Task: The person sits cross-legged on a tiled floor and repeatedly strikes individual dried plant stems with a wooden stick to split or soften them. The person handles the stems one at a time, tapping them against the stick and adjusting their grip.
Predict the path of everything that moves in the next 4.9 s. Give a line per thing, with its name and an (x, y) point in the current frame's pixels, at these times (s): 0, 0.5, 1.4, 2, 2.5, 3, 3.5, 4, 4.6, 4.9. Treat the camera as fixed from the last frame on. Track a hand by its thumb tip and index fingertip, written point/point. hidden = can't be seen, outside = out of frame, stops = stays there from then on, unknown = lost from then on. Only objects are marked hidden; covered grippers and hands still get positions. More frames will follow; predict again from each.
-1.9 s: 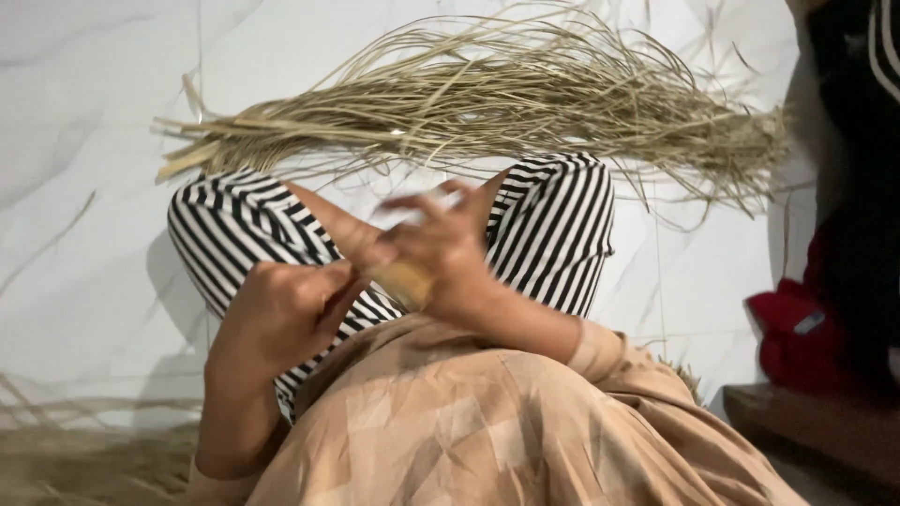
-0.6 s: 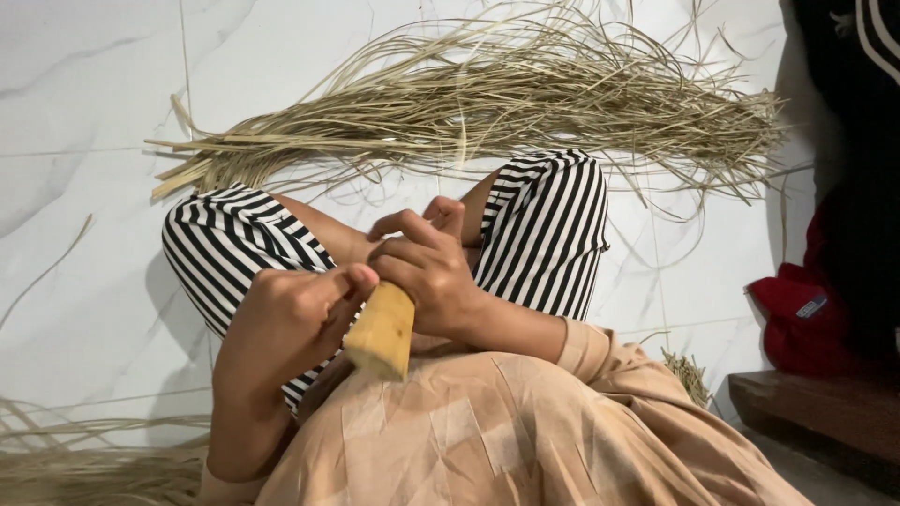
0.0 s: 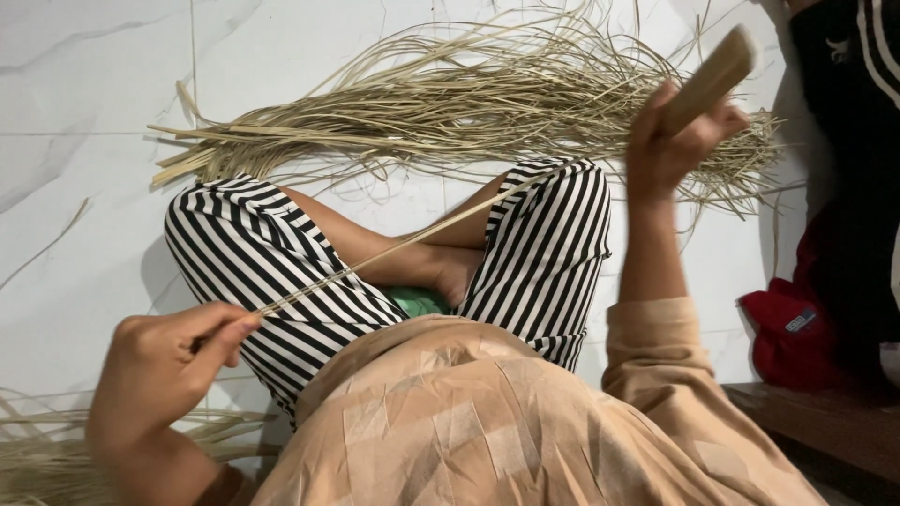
flat wooden stick: (702, 87) (419, 276) (617, 73) (376, 269) (546, 104) (392, 275) (551, 117) (721, 56) (395, 227) (429, 214)
thin dried plant strips: (422, 233) (470, 147) (397, 239) (423, 170) (402, 239) (360, 289) (378, 258) (439, 220) (485, 153) (401, 250)
left hand: (252, 327)/(258, 331) (370, 286)/(370, 288) (252, 337)/(254, 337) (335, 324)/(339, 317) (258, 345)/(260, 346) (340, 306)/(322, 320) (274, 331)/(270, 341) (219, 323)/(225, 320) (377, 260)/(364, 260) (378, 285)/(370, 299)
right hand: (670, 82)/(681, 80) (399, 272)/(408, 229) (586, 95)/(573, 117) (353, 241)/(338, 257) (511, 116)/(510, 129) (371, 265)/(350, 254) (508, 128)/(521, 125) (684, 67)/(665, 110) (365, 227)/(389, 246) (416, 206)/(429, 201)

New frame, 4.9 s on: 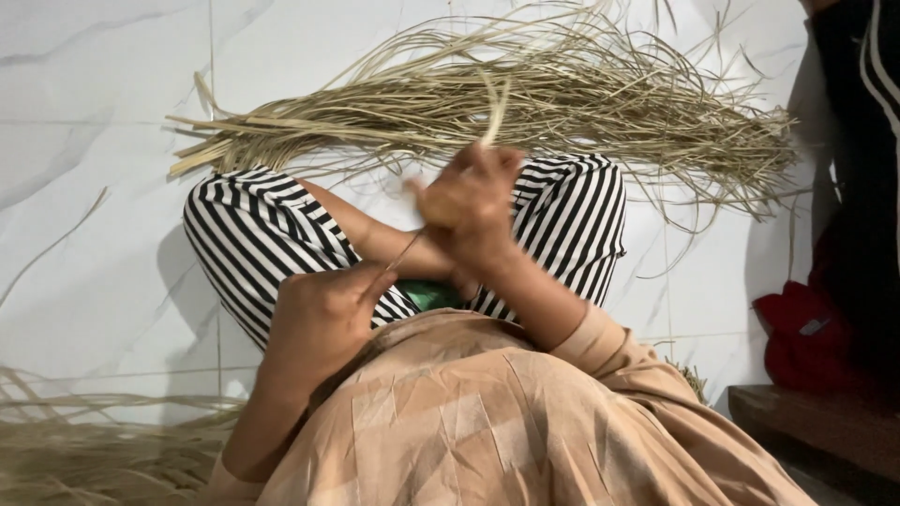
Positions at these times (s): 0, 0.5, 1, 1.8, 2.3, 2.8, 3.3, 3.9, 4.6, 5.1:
flat wooden stick: (440, 208) (685, 44) (368, 314) (531, 83) (405, 261) (602, 73) (349, 316) (536, 103) (350, 309) (493, 137)
thin dried plant strips: (411, 245) (435, 233) (476, 171) (380, 235) (361, 293) (417, 241) (458, 192) (408, 238) (456, 175) (402, 251)
left hand: (388, 279)/(379, 293) (274, 344)/(273, 361) (359, 323)/(355, 316) (249, 356)/(253, 358) (320, 338)/(328, 331) (241, 372)/(260, 364) (342, 321)/(348, 319) (235, 378)/(249, 377) (335, 327)/(331, 333) (279, 373)/(278, 368)
right hand: (427, 201)/(440, 195) (656, 58)/(634, 92) (355, 268)/(379, 275) (498, 148)/(521, 127) (372, 236)/(387, 233) (579, 86)/(565, 111) (354, 292)/(355, 294) (512, 111)/(518, 111) (343, 251)/(356, 257) (506, 126)/(475, 152)

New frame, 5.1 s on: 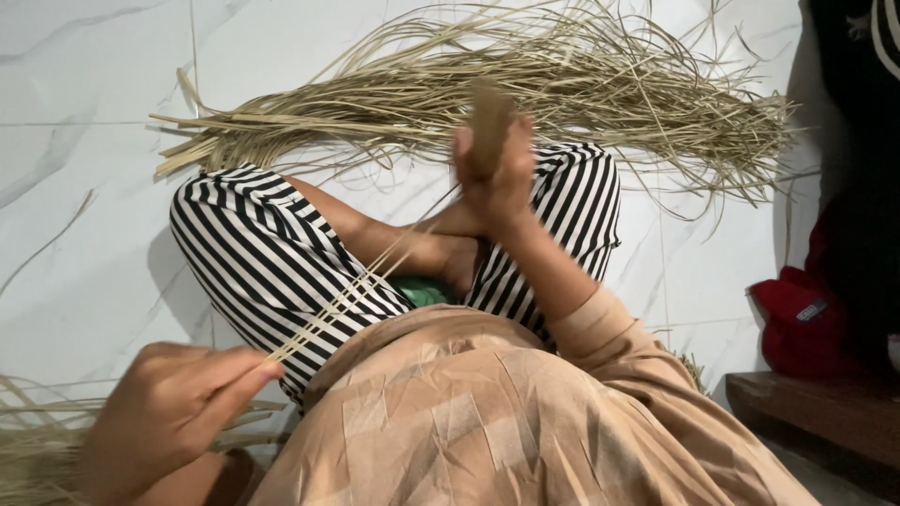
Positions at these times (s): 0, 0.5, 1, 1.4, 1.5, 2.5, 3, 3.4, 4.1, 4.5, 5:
flat wooden stick: (487, 132) (447, 176) (361, 297) (370, 266) (394, 218) (350, 296) (537, 69) (451, 179) (477, 126) (585, 46) (509, 52)
thin dried plant strips: (397, 250) (387, 247) (376, 275) (367, 298) (373, 287) (426, 169) (412, 235) (381, 258) (395, 243) (420, 209) (432, 204)
left hand: (275, 377)/(274, 371) (303, 344)/(302, 355) (338, 323)/(354, 292) (346, 325)/(343, 323) (337, 326)/(312, 357) (349, 321)/(349, 299) (285, 377)/(281, 380) (306, 348)/(286, 373) (275, 378)/(275, 371) (229, 335)/(229, 337) (344, 292)/(357, 268)
right hand: (499, 121)/(469, 147) (466, 160)/(423, 195) (332, 279)/(356, 287) (351, 226)/(340, 238) (377, 183)/(351, 188) (333, 273)/(359, 282) (514, 83)/(523, 82) (420, 159)/(393, 154) (450, 129)/(469, 124) (555, 70)/(555, 97) (509, 83)/(511, 104)

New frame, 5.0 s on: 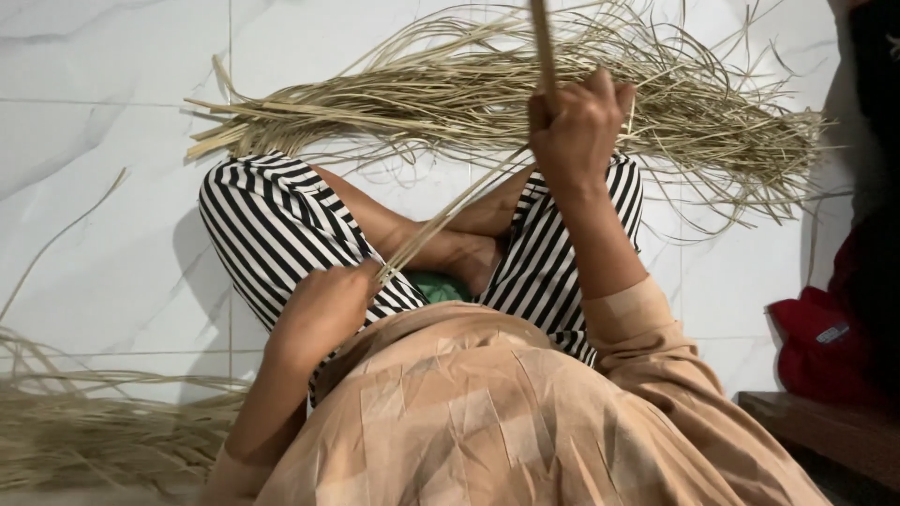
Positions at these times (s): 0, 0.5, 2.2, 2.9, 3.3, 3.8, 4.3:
flat wooden stick: (544, 59) (582, 46) (376, 262) (630, 38) (467, 183) (504, 157) (488, 123)
thin dried plant strips: (457, 205) (424, 224) hidden (467, 214) (402, 242) (413, 256) (394, 235)
left hand: (364, 287)/(379, 265) (341, 282)/(354, 278) (386, 276)/(379, 275) (348, 333)/(356, 340) (344, 316)/(346, 313) (331, 342)/(328, 353) (308, 327)/(306, 333)
right hand: (542, 89)/(543, 110) (553, 87)/(565, 71) (382, 249)/(381, 244) (595, 47)/(594, 63) (415, 224)/(435, 190) (477, 149)/(491, 148) (489, 140)/(460, 101)

